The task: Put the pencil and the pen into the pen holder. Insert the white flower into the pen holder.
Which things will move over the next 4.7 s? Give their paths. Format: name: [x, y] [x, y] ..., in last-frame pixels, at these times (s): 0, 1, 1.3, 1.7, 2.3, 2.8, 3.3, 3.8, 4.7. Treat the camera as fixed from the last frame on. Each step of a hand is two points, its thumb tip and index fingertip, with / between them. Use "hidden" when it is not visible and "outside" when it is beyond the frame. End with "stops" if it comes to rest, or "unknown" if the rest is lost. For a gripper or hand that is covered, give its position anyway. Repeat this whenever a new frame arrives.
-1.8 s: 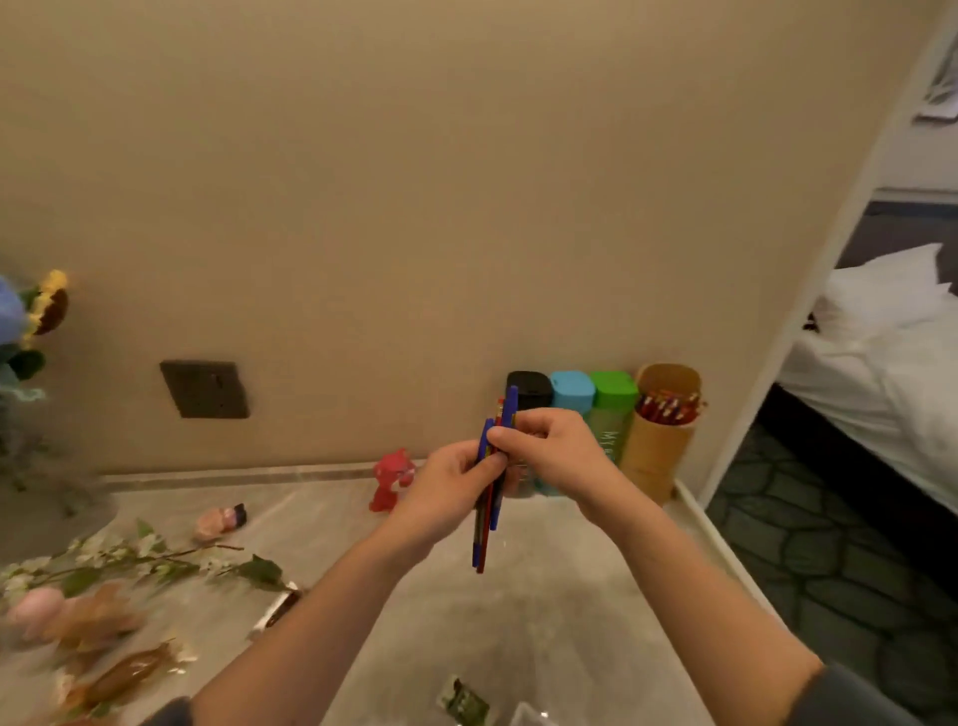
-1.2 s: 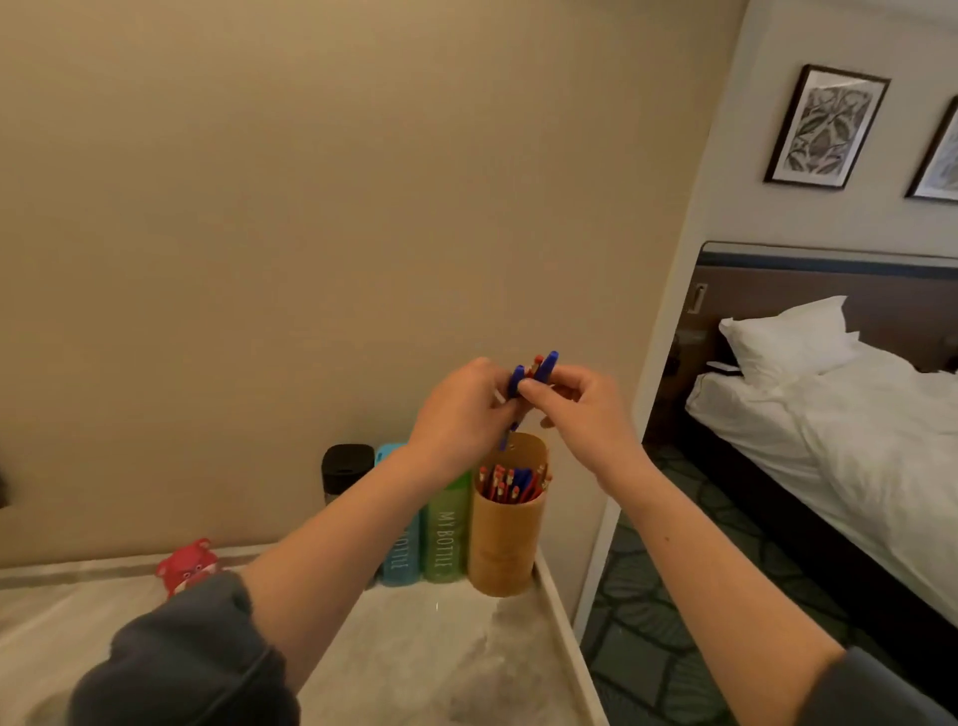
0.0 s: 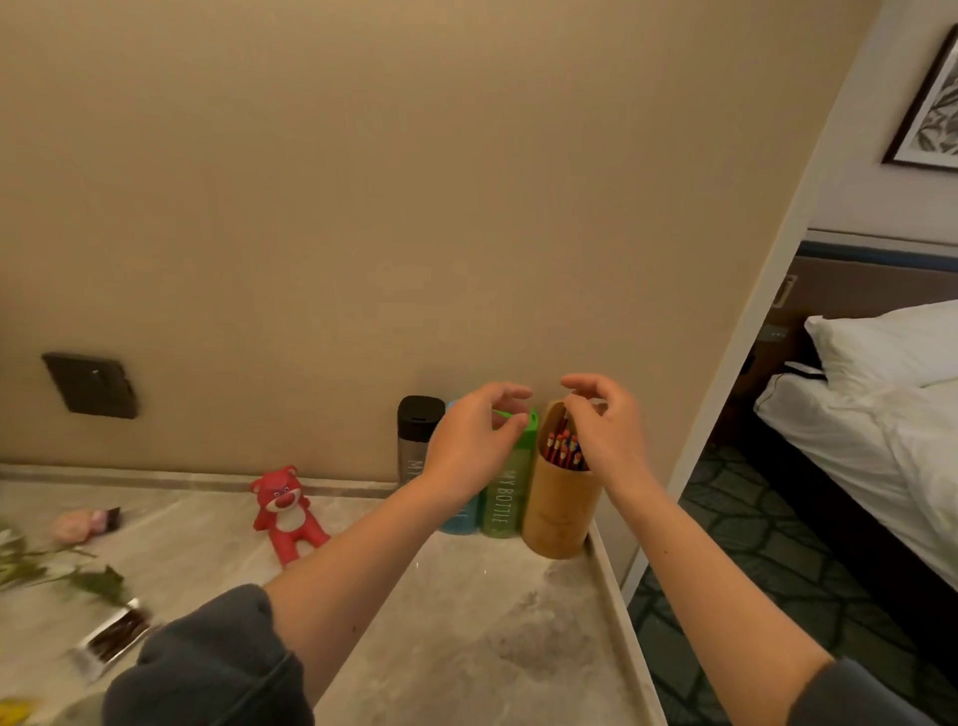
white flower sprigs: [30, 566] [30, 566] [30, 566] [30, 566] [5, 560] [36, 512] [6, 549] [30, 511] [459, 424]
left hand: [527, 411]/[531, 388] outside [6, 598]/[5, 580] [30, 591]/[26, 580] [16, 598]/[23, 585] [14, 528]/[43, 527] outside outside [464, 481]/[474, 488]
right hand: [573, 393]/[561, 379] [72, 515]/[53, 511] [51, 546]/[58, 537] [72, 545]/[60, 553] [35, 547]/[31, 558] [75, 540]/[63, 554] [53, 604]/[105, 578] [47, 556]/[68, 562] [459, 506]/[456, 516]

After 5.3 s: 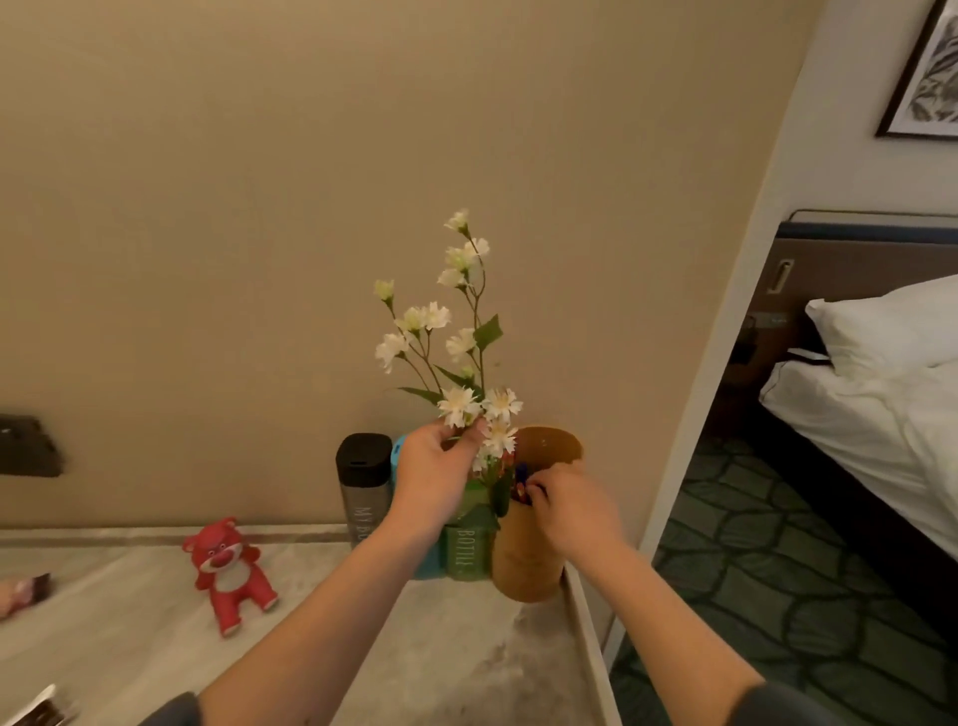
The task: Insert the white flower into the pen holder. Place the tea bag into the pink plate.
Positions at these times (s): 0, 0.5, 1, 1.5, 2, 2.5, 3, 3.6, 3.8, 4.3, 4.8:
white flower sprigs: [464, 367] [465, 367] [537, 318] [554, 385] [557, 408] [546, 408] [546, 411] [544, 425] [544, 425] hidden hidden
left hand: [484, 414]/[490, 428] [493, 416]/[499, 419] [555, 369]/[563, 373] [539, 416]/[535, 413] [540, 433]/[516, 401] [526, 423]/[517, 429] [528, 440]/[509, 397] [384, 511]/[346, 458] [265, 601]/[217, 550] outside outside
right hand: [529, 476]/[523, 489] [550, 446]/[527, 435] [566, 345]/[555, 338] [570, 406]/[568, 416] [567, 434]/[568, 429] [557, 439]/[558, 433] [551, 446]/[587, 406] [458, 505]/[447, 483] [335, 581]/[313, 556] outside outside

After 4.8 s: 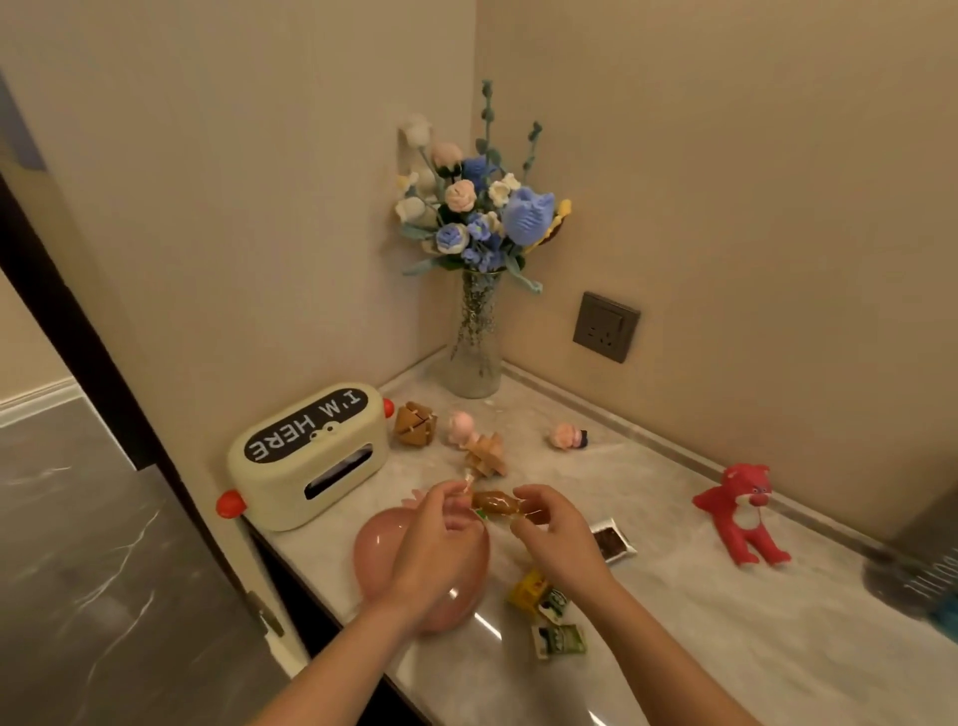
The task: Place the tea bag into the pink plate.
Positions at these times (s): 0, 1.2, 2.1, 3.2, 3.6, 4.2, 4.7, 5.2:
pink apple-shaped plate: [419, 564] [433, 578] [452, 593] [501, 603] [505, 595] [505, 595] [505, 595] [488, 578]
brown snack in clear wrapper: [497, 503] [487, 507] [507, 593] stops
yellow snack packet: [528, 591] [528, 591] [532, 561] [542, 573] stops
silver packet of dark tea: [608, 542] [608, 542] [608, 542] [608, 542] [586, 549] [582, 525] [511, 559] [511, 559]
small green sachet: hidden [434, 492] [434, 492] [434, 492] [437, 496] [441, 501] [480, 566] [463, 542]
left hand: [476, 524]/[470, 482] [431, 540]/[440, 492] [461, 536]/[471, 515] [516, 536]/[528, 513] [448, 515]/[471, 495] [462, 503]/[464, 490] [499, 564]/[516, 548] [542, 660]/[555, 611]
right hand: [512, 517]/[511, 490] [485, 522]/[480, 493] [523, 561]/[524, 530] [548, 563]/[532, 526] [574, 545]/[578, 523] [586, 537]/[578, 508] [564, 603]/[573, 544] [542, 627]/[565, 571]

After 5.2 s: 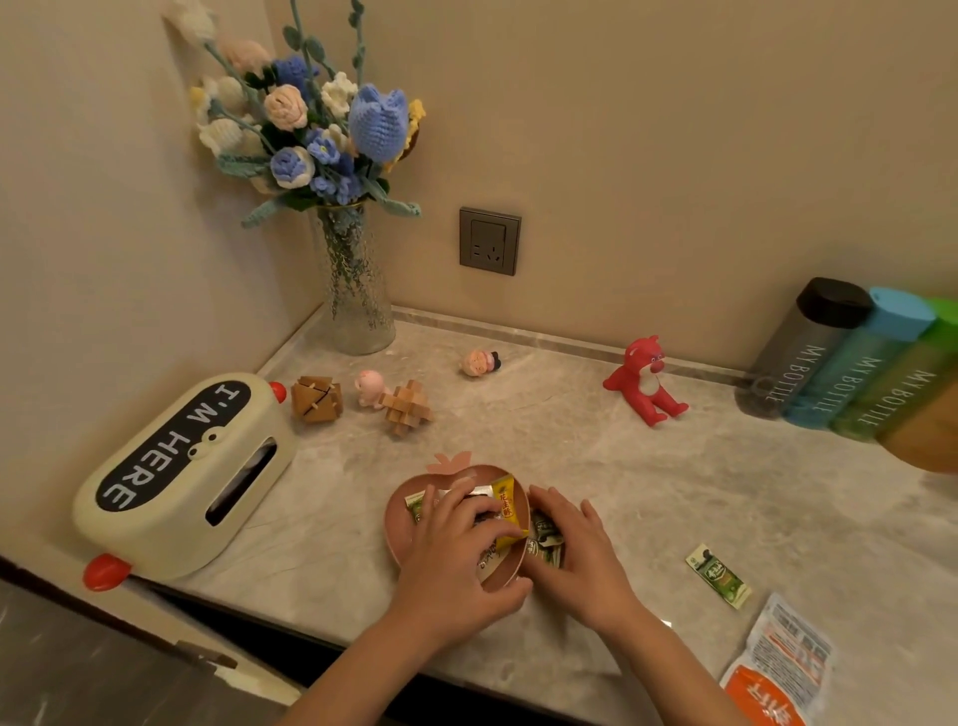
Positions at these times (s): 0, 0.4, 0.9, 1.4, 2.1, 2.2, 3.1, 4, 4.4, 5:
small green sachet: [545, 530] [537, 539] [582, 554] [605, 581] [568, 562] [522, 545] [430, 553] stops
small green and cream sachet: [548, 554] [545, 550] [592, 558] [673, 544] [621, 545] [579, 547] [471, 553] stops
small green sachet: [718, 575] [718, 575] [718, 575] [718, 575] [718, 575] [718, 575] [718, 575] [718, 575] [709, 572] [545, 514]
white and orange snack pouch: [778, 668] [778, 668] [778, 668] [778, 668] [778, 668] [778, 668] [778, 668] [697, 607] [604, 547] [399, 474]
left hand: [530, 575]/[527, 527] [508, 559]/[515, 529] [563, 556]/[582, 526] [610, 581]/[617, 543] [557, 538]/[567, 550] [508, 529]/[517, 518] [602, 564]/[620, 525] [784, 654]/[738, 603] [690, 588]/[667, 561] [446, 508]/[424, 482]
right hand: [518, 547]/[521, 488] [521, 546]/[519, 514] [570, 555]/[555, 534] [662, 546]/[645, 527] [628, 555]/[615, 518] [585, 551]/[577, 518] [656, 537]/[637, 519] [786, 572]/[765, 550] [709, 577]/[687, 539] [542, 502]/[540, 496]

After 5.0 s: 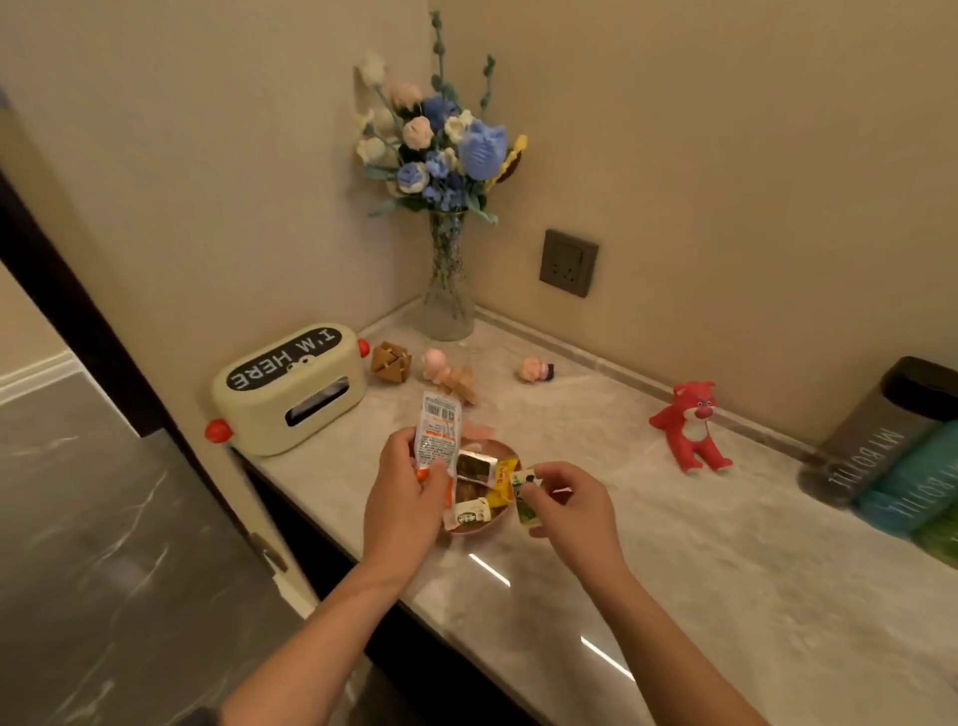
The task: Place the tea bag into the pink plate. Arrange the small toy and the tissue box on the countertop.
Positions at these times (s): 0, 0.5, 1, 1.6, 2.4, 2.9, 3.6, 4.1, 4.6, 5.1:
pink apple-shaped plate: [472, 488] [472, 488] [472, 488] [458, 487] [539, 520] [705, 611] [792, 660] [792, 636] stops
silver packet of dark tea: [474, 469] [473, 471] [471, 474] [843, 653] stops
small green sachet: [527, 497] [475, 474] [776, 660] stops
white and orange snack pouch: [437, 445] [437, 449] [447, 464] [758, 620] stops
pink-red bear toy: [692, 427] [692, 427] [692, 427] [692, 427] [692, 427] [692, 427] [692, 427] [692, 427] [687, 425] [733, 446]
left hand: [441, 457]/[430, 430] [418, 447]/[413, 414] [410, 459]/[417, 419] [428, 458]/[405, 429] [509, 476]/[514, 445] [675, 556]/[678, 521] [761, 589]/[734, 548] [703, 470]/[680, 439] [670, 414]/[660, 388] [702, 439]/[737, 421]
right hand: [528, 486]/[525, 478] [472, 445]/[468, 450] [446, 468]/[444, 451] [513, 469]/[505, 459] [601, 515]/[596, 501] [807, 627]/[792, 602] [917, 677]/[914, 640] [789, 500]/[793, 465] [702, 405]/[692, 354] [740, 425]/[747, 406]

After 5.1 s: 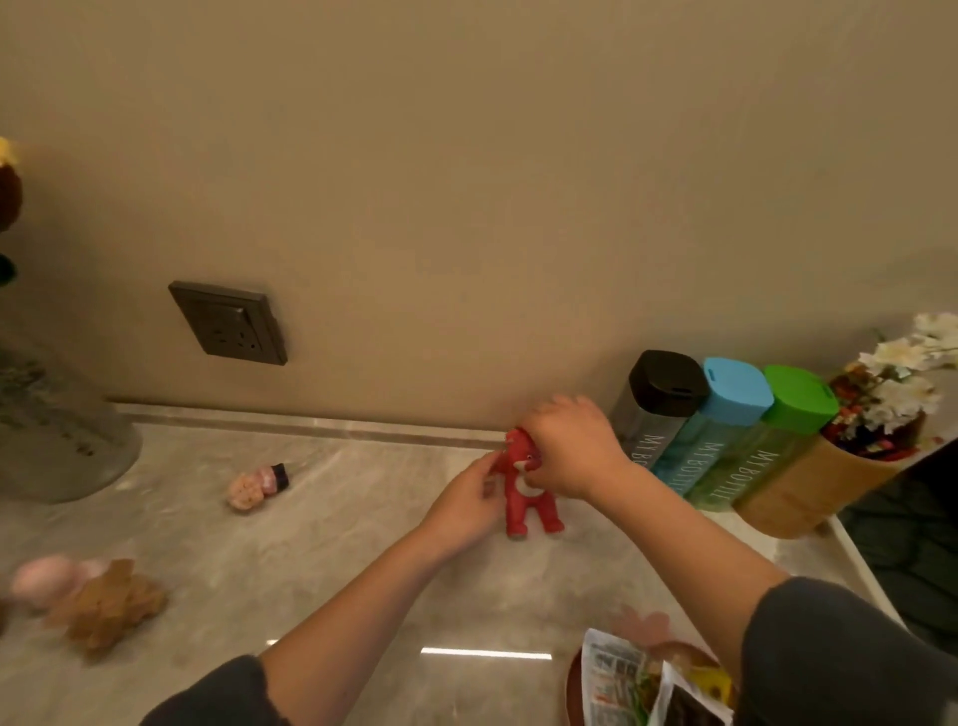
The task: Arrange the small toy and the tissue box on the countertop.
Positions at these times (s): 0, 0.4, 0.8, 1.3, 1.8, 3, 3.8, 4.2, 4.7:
pink-red bear toy: [527, 482] [561, 484] [560, 482] [570, 466] stops
light wooden burr puzzle: [108, 606] [108, 606] [108, 606] [108, 606] [108, 606] [385, 525] [483, 471] [486, 462] [482, 470]
left hand: [494, 496]/[522, 462] [527, 505]/[556, 466] [530, 502]/[539, 464] [428, 509]/[434, 478] [149, 669]/[154, 627] [365, 516]/[365, 516] [455, 479]/[461, 450] [467, 480]/[461, 445] [338, 519]/[350, 480]
right hand: [525, 468]/[525, 438] [566, 450]/[565, 437] [567, 448]/[567, 435] [452, 482]/[445, 451] [216, 620]/[209, 571] [372, 559]/[384, 479] [482, 490]/[482, 447] [498, 492]/[494, 430] [393, 516]/[397, 446]

